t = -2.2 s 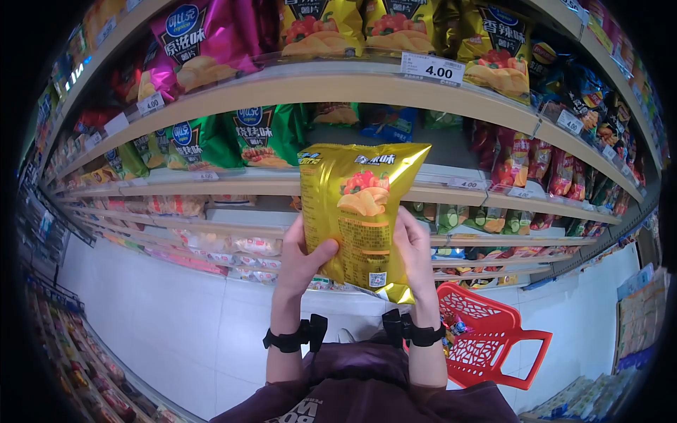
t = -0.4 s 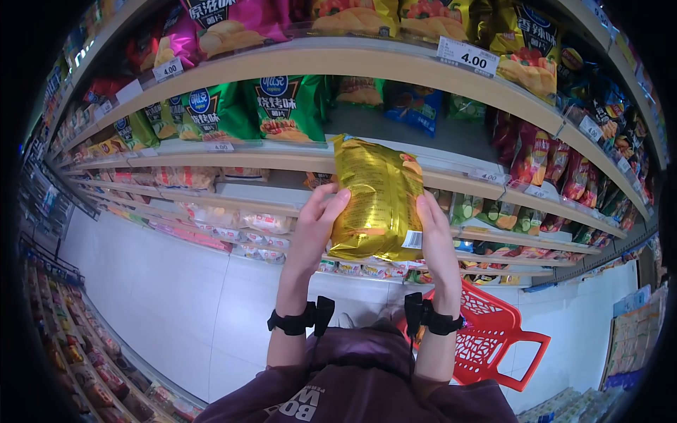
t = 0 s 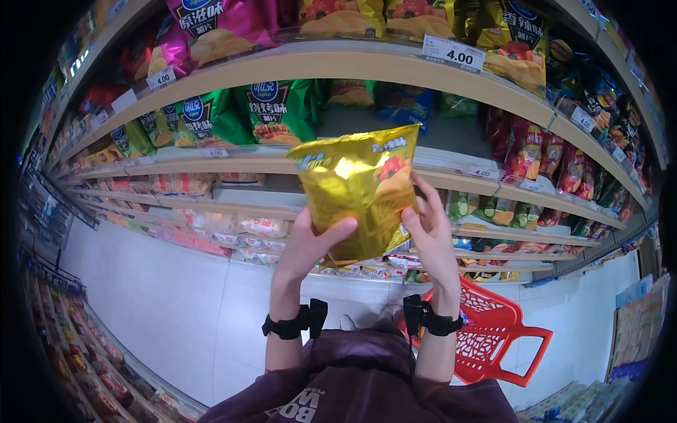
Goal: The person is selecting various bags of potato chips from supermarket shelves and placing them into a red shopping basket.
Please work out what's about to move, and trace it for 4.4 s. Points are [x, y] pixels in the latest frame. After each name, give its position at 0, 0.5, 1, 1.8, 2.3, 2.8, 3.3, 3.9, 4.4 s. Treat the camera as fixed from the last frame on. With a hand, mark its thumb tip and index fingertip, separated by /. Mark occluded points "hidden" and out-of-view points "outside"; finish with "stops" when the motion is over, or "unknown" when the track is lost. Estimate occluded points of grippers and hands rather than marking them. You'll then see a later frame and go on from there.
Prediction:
gold Copico chip bag: [358, 194] [329, 188] [397, 189] [389, 211] [398, 246] [449, 336] [434, 327] stops
left hand: [350, 219]/[344, 199] [353, 217]/[337, 193] [363, 217]/[346, 187] [385, 245]/[368, 200] [415, 271]/[404, 246] [321, 350]/[313, 352] [345, 324]/[339, 324] [328, 332]/[322, 332] [312, 338]/[306, 338]
right hand: [404, 209]/[410, 178] [393, 227]/[409, 185] [404, 221]/[408, 195] [399, 245]/[416, 201] [429, 268]/[433, 233] [454, 331]/[459, 327] [453, 327]/[457, 325] [448, 334]/[450, 332] [419, 249]/[418, 240]

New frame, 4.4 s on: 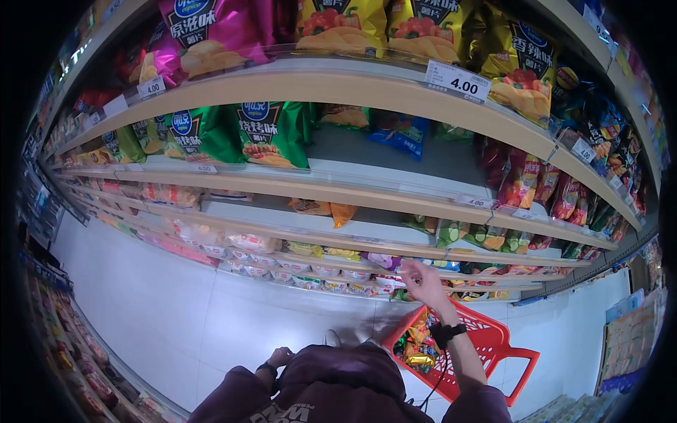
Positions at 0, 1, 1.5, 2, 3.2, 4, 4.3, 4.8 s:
blue Lay's chip bag: [399, 134] [393, 139] [425, 151] [334, 232] [342, 277] [347, 272] [303, 233] [331, 230]
left hand: [297, 355]/[291, 355] [285, 370]/[281, 370] [298, 327]/[301, 327] [344, 278]/[332, 247] [338, 318]/[327, 274] [341, 317]/[332, 281] [321, 278]/[301, 252] [298, 273]/[286, 249]
right hand: [407, 276]/[406, 267] [402, 130]/[402, 126] [441, 147]/[431, 146] [355, 280]/[374, 228] [342, 240]/[352, 236] [378, 222]/[381, 220] [348, 265]/[354, 236] [344, 260]/[343, 229]

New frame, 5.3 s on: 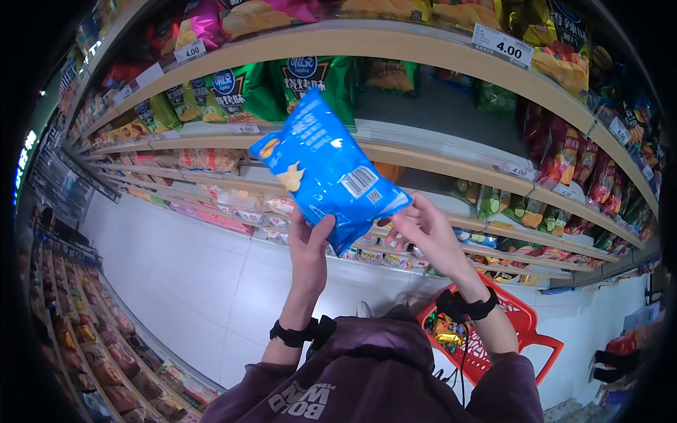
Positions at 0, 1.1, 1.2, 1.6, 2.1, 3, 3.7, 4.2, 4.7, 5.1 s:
blue Lay's chip bag: [328, 172] [323, 196] [334, 199] [375, 211] [380, 217] [392, 191] [389, 207] [382, 212] [393, 198] [393, 203]
left hand: [334, 219]/[323, 198] [326, 212]/[322, 198] [335, 216]/[331, 202] [340, 215]/[345, 204] [349, 218]/[345, 198] [364, 229]/[360, 200] [378, 228]/[369, 204] [369, 217]/[364, 202] [377, 222]/[373, 202] [379, 227]/[370, 203]
right hand: [397, 216]/[393, 212] [403, 209]/[392, 202] [399, 209]/[392, 194] [393, 204]/[400, 189] [402, 203]/[407, 192] [407, 221]/[407, 186] [402, 236]/[405, 197] [405, 213]/[414, 190] [388, 231]/[403, 195] [423, 200]/[414, 189]

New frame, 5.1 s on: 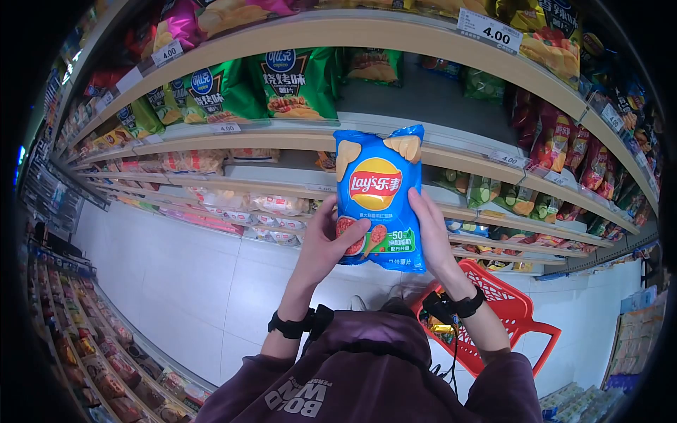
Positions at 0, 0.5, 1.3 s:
right hand: [410, 193]/[400, 182] [382, 221]/[394, 184] [383, 224]/[392, 194]

